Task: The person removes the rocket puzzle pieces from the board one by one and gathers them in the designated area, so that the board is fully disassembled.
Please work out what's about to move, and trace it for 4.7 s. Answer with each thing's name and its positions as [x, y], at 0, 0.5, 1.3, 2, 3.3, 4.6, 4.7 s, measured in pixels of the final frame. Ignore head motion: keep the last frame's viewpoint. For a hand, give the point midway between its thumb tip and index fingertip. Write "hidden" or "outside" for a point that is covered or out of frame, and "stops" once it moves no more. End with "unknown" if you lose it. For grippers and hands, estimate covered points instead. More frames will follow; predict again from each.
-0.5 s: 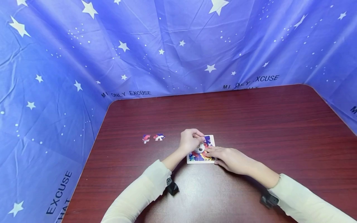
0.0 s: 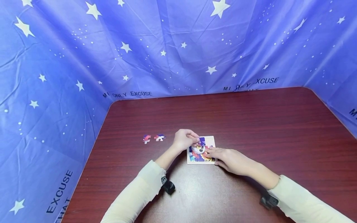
dark blue corner puzzle piece: [202, 141] [194, 139] [179, 133] [176, 136] hidden [174, 135] [174, 135]
left hand: [202, 140] [195, 137] [179, 130] [176, 133] [191, 144] [193, 149] [193, 149]
right hand: [213, 160] [213, 160] [213, 159] [213, 160] [213, 160] [207, 162] [204, 162]

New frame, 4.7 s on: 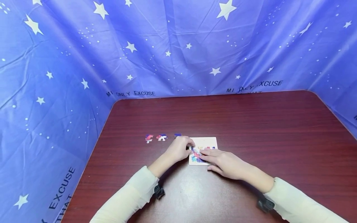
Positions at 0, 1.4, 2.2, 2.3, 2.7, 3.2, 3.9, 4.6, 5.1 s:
white and purple puzzle piece: [195, 151] [196, 150] [196, 149] [196, 149] [196, 150] [196, 150] [195, 150] [186, 149] [174, 148]
left hand: [195, 149] [197, 148] [197, 151] [197, 150] [196, 147] [197, 148] [196, 148] [186, 147] [173, 147]

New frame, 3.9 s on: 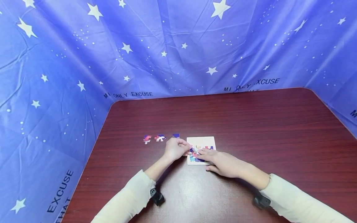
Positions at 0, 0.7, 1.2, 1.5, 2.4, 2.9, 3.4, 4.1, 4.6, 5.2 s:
white and purple puzzle piece: [192, 150] [184, 148] [172, 149] [164, 150] [146, 151] stops
left hand: [194, 148] [184, 147] [171, 147] [162, 148] [144, 150] [143, 149] [143, 149] [143, 149] [143, 148] [158, 145]

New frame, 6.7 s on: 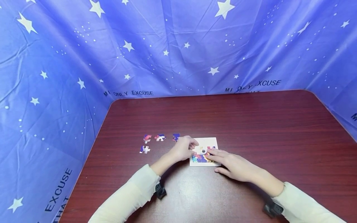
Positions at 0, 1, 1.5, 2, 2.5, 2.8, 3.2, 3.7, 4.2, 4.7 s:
white puzzle piece with rocket window: [203, 151] [204, 152] [204, 152] [204, 152] [202, 151] [195, 150] [185, 151] [173, 151] [163, 150] [159, 149]
left hand: [199, 151] [204, 152] [204, 151] [205, 150] [204, 149] [196, 147] [185, 150] [172, 150] [163, 149] [159, 147]

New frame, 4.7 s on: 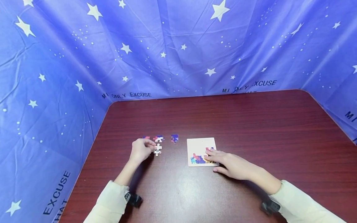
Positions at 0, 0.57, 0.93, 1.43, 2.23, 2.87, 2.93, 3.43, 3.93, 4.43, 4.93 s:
left hand: [157, 148] [158, 148] [158, 148] [157, 148] [175, 146] [201, 148] [203, 149] [209, 154] [212, 152] stops

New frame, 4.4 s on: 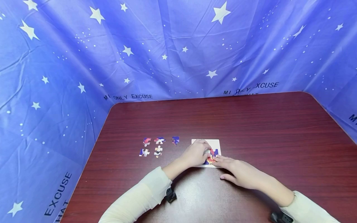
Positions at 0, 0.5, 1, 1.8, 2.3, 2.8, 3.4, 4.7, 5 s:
red and blue edge puzzle piece: [214, 152] [214, 152] [214, 152] [214, 151] [204, 150] [190, 152] [177, 152] hidden [174, 151]
left hand: [213, 152] [213, 152] [213, 152] [212, 150] [203, 149] [189, 152] [175, 151] [189, 153] [201, 158]

